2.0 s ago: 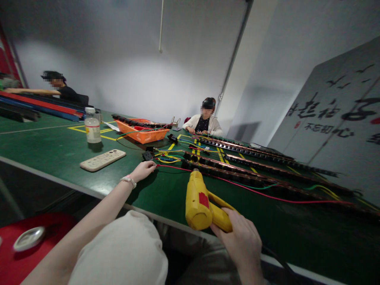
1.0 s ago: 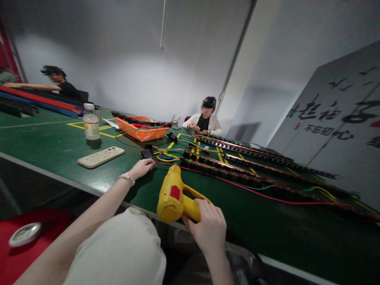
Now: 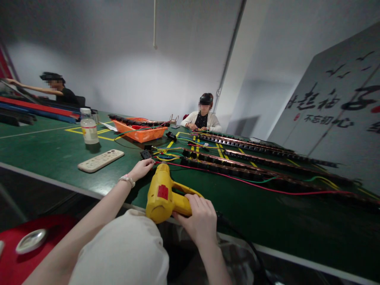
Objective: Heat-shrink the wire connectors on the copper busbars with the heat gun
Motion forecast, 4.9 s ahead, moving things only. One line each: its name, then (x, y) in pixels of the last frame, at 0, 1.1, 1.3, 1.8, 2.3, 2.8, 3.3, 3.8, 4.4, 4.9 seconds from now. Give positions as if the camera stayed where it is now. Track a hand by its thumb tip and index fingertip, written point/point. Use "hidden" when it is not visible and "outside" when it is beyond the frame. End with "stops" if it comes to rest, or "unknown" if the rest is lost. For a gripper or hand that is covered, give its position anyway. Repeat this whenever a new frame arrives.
yellow heat gun: (163, 197) (196, 203) (195, 202) (196, 200) (196, 200) (196, 200) (196, 200) (196, 200) (196, 198) (169, 198)
copper busbar with black clips and wires: (256, 177) (256, 177) (256, 177) (257, 171) (252, 168) (241, 163) (242, 165) (235, 169) stops
left hand: (155, 163)/(156, 166) (177, 164)/(177, 159) (185, 165)/(186, 155) (188, 158)/(187, 148) (191, 147)/(191, 138) (192, 145)/(191, 136) (186, 159)/(186, 151) (170, 164)/(169, 165) (154, 162)/(152, 161) (154, 163)/(149, 168)
right hand: (172, 210)/(185, 199) (212, 217)/(219, 204) (216, 212)/(215, 198) (152, 180)/(147, 177) (158, 173)/(158, 173) (200, 169)/(202, 165) (209, 173)/(211, 171) (214, 184)/(212, 184) (194, 215)/(210, 200) (165, 218)/(183, 201)

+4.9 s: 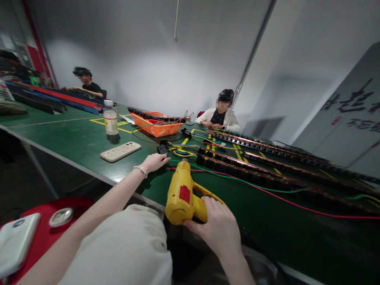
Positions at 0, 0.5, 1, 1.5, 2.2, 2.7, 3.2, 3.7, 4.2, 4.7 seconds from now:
yellow heat gun: (184, 197) (169, 193) (182, 197) (212, 205) (198, 199) (171, 188) (163, 191) (177, 195) (208, 202) (212, 203)
left hand: (170, 159)/(164, 164) (168, 156)/(164, 162) (166, 156)/(163, 161) (166, 153)/(163, 158) stops
right hand: (183, 219)/(201, 203) (168, 217)/(188, 199) (185, 220)/(200, 202) (217, 231)/(233, 212) (197, 221)/(217, 206) (169, 210)/(189, 194) (169, 211)/(181, 193) (191, 213)/(194, 196) (222, 224)/(226, 210) (223, 226)/(230, 212)

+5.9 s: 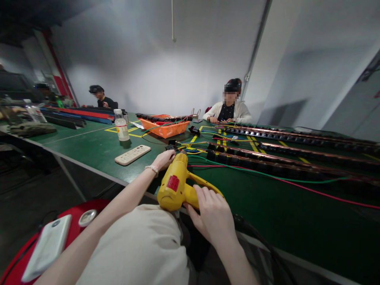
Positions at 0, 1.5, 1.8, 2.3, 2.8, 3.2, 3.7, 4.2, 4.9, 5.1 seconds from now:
yellow heat gun: (176, 186) (180, 191) (180, 192) (199, 195) (229, 203) (225, 201) (194, 191) (176, 186) stops
right hand: (190, 203)/(196, 187) (194, 206)/(207, 202) (192, 205)/(207, 202) (212, 210)/(225, 203) (245, 226)/(259, 219) (239, 227)/(256, 222) (207, 207)/(219, 203) (189, 200)/(200, 195) (186, 202)/(201, 196) (187, 205)/(203, 197)

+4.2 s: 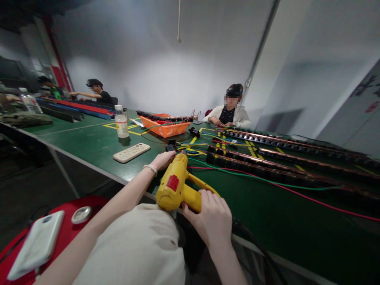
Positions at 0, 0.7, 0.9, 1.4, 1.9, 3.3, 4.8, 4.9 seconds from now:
yellow heat gun: (175, 187) (176, 188) (176, 189) (195, 195) (223, 204) (179, 190) (214, 202) (219, 204)
right hand: (187, 201)/(199, 197) (185, 203)/(200, 198) (186, 206)/(202, 199) (208, 213)/(222, 206) (237, 228)/(254, 222) (188, 206)/(203, 202) (228, 223)/(243, 218) (235, 226)/(250, 221)

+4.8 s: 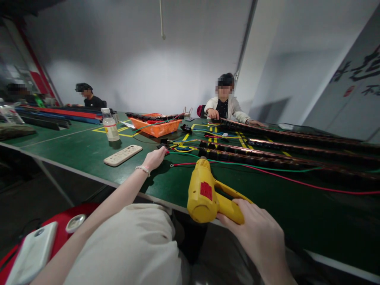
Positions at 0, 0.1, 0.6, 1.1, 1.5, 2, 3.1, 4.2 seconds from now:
yellow heat gun: (205, 194) (211, 195) (221, 197) (195, 189) (172, 185) (169, 185) (175, 188) (210, 193)
right hand: (219, 212)/(234, 206) (225, 214)/(240, 208) (235, 220)/(253, 214) (207, 205)/(222, 200) (182, 199)/(197, 194) (179, 200)/(194, 192) (185, 201)/(199, 192) (223, 213)/(238, 204)

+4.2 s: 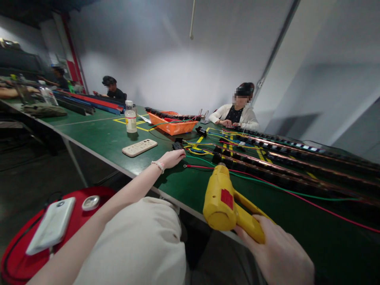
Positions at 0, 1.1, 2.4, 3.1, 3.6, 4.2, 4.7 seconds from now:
yellow heat gun: (224, 202) (185, 189) (212, 199) (221, 201) (199, 193) (184, 189) (194, 192)
right hand: (237, 226)/(253, 220) (195, 207)/(209, 199) (225, 222)/(238, 212) (234, 224)/(249, 218) (209, 212)/(225, 206) (193, 208)/(208, 199) (206, 210)/(220, 202)

